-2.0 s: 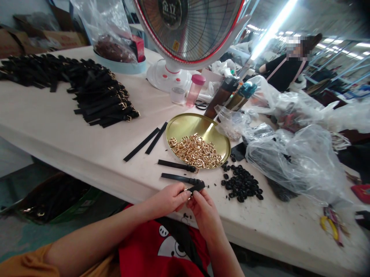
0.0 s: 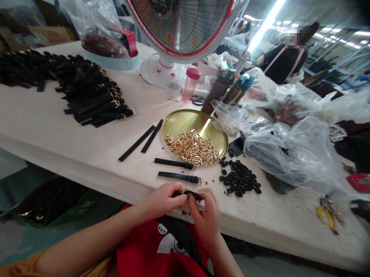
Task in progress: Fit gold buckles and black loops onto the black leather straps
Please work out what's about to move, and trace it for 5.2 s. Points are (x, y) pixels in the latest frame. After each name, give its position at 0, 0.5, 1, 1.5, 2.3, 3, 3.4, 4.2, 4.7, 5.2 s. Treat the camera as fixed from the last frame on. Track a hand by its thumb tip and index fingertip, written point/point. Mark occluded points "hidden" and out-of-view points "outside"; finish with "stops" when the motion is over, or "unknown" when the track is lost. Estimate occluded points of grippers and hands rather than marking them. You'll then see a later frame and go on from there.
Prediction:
black leather strap: (188, 193) (190, 189) (189, 188) (190, 188) (191, 186) (190, 184) (190, 185) (191, 187) (193, 186) (197, 189)
left hand: (186, 197)/(182, 202) (188, 196)/(185, 202) (188, 194)/(187, 201) (188, 194)/(186, 202) (188, 192)/(186, 195) (186, 189)/(183, 190) (187, 190)/(183, 193) (187, 193)/(185, 195) (190, 191)/(186, 195) (194, 192)/(188, 195)
right hand: (192, 196)/(191, 198) (193, 190)/(190, 192) (194, 188)/(191, 188) (194, 189)/(190, 190) (189, 189)/(187, 187) (187, 192)/(186, 189) (186, 192)/(184, 190) (192, 190)/(190, 193) (194, 189)/(193, 190) (197, 191)/(196, 193)

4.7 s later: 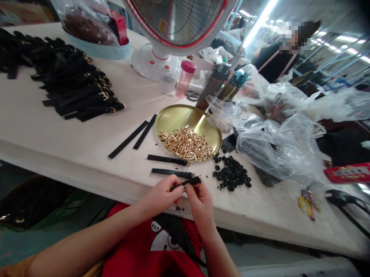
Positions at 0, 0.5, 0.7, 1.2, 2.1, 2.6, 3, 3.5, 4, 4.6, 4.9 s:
small black loop: hidden hidden hidden hidden hidden hidden (245, 166) (203, 176) (200, 177) (191, 180) (191, 192)
left hand: (184, 188)/(180, 192) (188, 188)/(183, 192) (187, 191)/(182, 194) (186, 191)/(180, 194) (191, 183)/(191, 180) (189, 183)/(187, 182) (191, 184)/(187, 186) (194, 182)/(190, 182) (197, 180)/(191, 186) (190, 182)/(190, 181) (189, 188)/(184, 185)
right hand: (189, 185)/(187, 186) (192, 187)/(190, 189) (192, 189)/(190, 190) (190, 192)/(189, 195) (213, 183)/(209, 179) (242, 168)/(240, 170) (246, 165)/(245, 167) (203, 180)/(205, 180) (202, 178)/(201, 177) (197, 179)/(191, 180) (199, 187)/(193, 187)

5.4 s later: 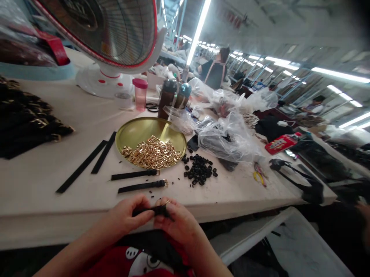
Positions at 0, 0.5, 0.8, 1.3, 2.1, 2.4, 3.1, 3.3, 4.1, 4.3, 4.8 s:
black leather strap: (150, 210) (154, 209) (153, 212) (154, 216) (156, 215) (156, 219) (155, 216) (154, 216) (153, 207) (151, 192) (141, 188)
black leather strap: (83, 166) (83, 166) (83, 166) (83, 166) (83, 166) (83, 166) (83, 166) (83, 166) (83, 166) (83, 166) (89, 159)
gold buckle: (166, 205) (173, 202) (172, 207) (172, 212) (174, 211) (174, 211) (173, 213) (173, 214) (168, 197) (167, 192) (165, 183)
small black loop: (158, 210) (159, 208) (157, 211) (157, 216) (159, 214) (158, 218) (158, 215) (156, 216) (160, 207) (156, 189) (158, 186)
left hand: (156, 211)/(150, 214) (157, 218)/(157, 208) (151, 219)/(154, 215) (152, 224)/(160, 217) (155, 221)/(151, 229) (153, 220)/(148, 230) (153, 220)/(150, 229) (151, 218)/(145, 232) (154, 213)/(150, 222) (153, 199)/(151, 204) (90, 160)/(86, 163)
right hand: (169, 205)/(166, 209) (163, 202)/(163, 201) (161, 208)/(162, 207) (162, 210)/(161, 213) (164, 209)/(163, 212) (163, 217)/(160, 220) (163, 211)/(158, 203) (162, 211)/(158, 203) (166, 200)/(162, 193) (160, 190)/(157, 184) (164, 186)/(164, 182)

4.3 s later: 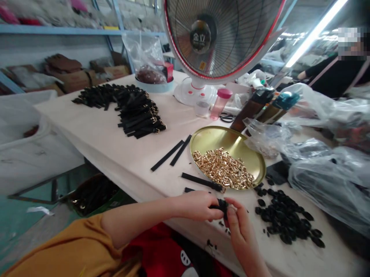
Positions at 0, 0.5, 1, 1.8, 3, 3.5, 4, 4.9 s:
black leather strap: (219, 205) (205, 194) (203, 190) stops
black leather strap: (168, 155) (173, 150) (226, 216) (232, 218) (206, 236) (204, 233) (221, 224) (222, 213)
gold buckle: (234, 215) (231, 203) hidden hidden hidden hidden hidden hidden
small black loop: hidden hidden hidden hidden hidden (265, 214) (240, 220) (226, 213)
left hand: (221, 216)/(215, 218) (173, 151)/(170, 152) (212, 216)/(212, 207) (211, 216)/(210, 205) (227, 225)/(234, 218) (227, 222)/(231, 220) (230, 225)/(224, 233) (222, 215)/(226, 202)
right hand: (230, 209)/(224, 200) (232, 206)/(229, 201) (266, 227)/(260, 223) (277, 237)/(272, 233) (265, 215)/(267, 216) (265, 217)/(267, 220) (243, 223)/(241, 217) (224, 215)/(222, 214)

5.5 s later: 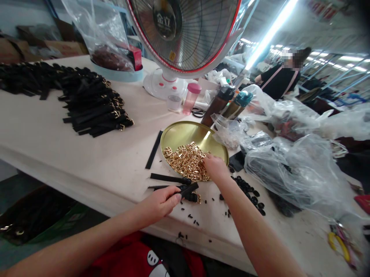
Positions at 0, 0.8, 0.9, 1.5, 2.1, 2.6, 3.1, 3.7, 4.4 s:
black leather strap: (180, 195) (173, 194) (174, 195) (173, 202) (182, 214) (182, 217) (183, 214) (185, 214) (187, 213)
gold buckle: hidden (185, 199) (185, 200) (195, 197) (182, 215) (184, 221) (183, 217) (181, 216) (183, 211)
left hand: (181, 197)/(181, 203) (183, 201)/(181, 201) (182, 201)/(180, 202) (179, 207)/(180, 211) (183, 218)/(181, 222) (184, 221)/(182, 226) (182, 223)/(180, 225) (183, 221)/(180, 224) (190, 218)/(179, 219)
right hand: (206, 162)/(205, 164) (183, 212)/(184, 194) (180, 215)/(183, 193) (197, 200)/(198, 195) (192, 210)/(189, 210) (192, 212)/(187, 214) (188, 217)/(189, 212) (185, 220)/(185, 217) (189, 218)/(187, 215)

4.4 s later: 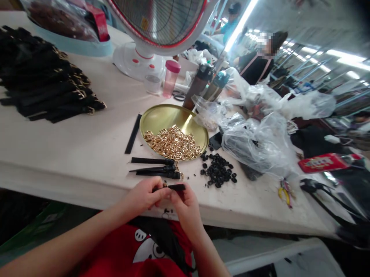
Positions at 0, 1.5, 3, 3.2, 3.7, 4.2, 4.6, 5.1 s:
black leather strap: (169, 188) (166, 193) (169, 185) (170, 186) (169, 196) (162, 193) (165, 195) (167, 202)
gold buckle: (165, 186) hidden (171, 185) (170, 187) (174, 188) (178, 188) (183, 192) (183, 201)
small black loop: hidden (219, 169) (176, 183) (174, 186) (171, 196) (170, 191) (169, 195) (170, 202)
left hand: (172, 191)/(162, 194) (171, 196)/(167, 202) (171, 188)/(175, 185) (167, 191)/(172, 182) (167, 197)/(166, 189) (163, 198)/(161, 195) (167, 201)/(169, 192) (167, 206)/(168, 202)
right hand: (171, 191)/(169, 189) (217, 171)/(216, 171) (178, 185)/(178, 179) (176, 189)/(176, 182) (174, 194)/(169, 193) (175, 190)/(172, 191) (172, 190)/(174, 190) (173, 202)/(173, 202)

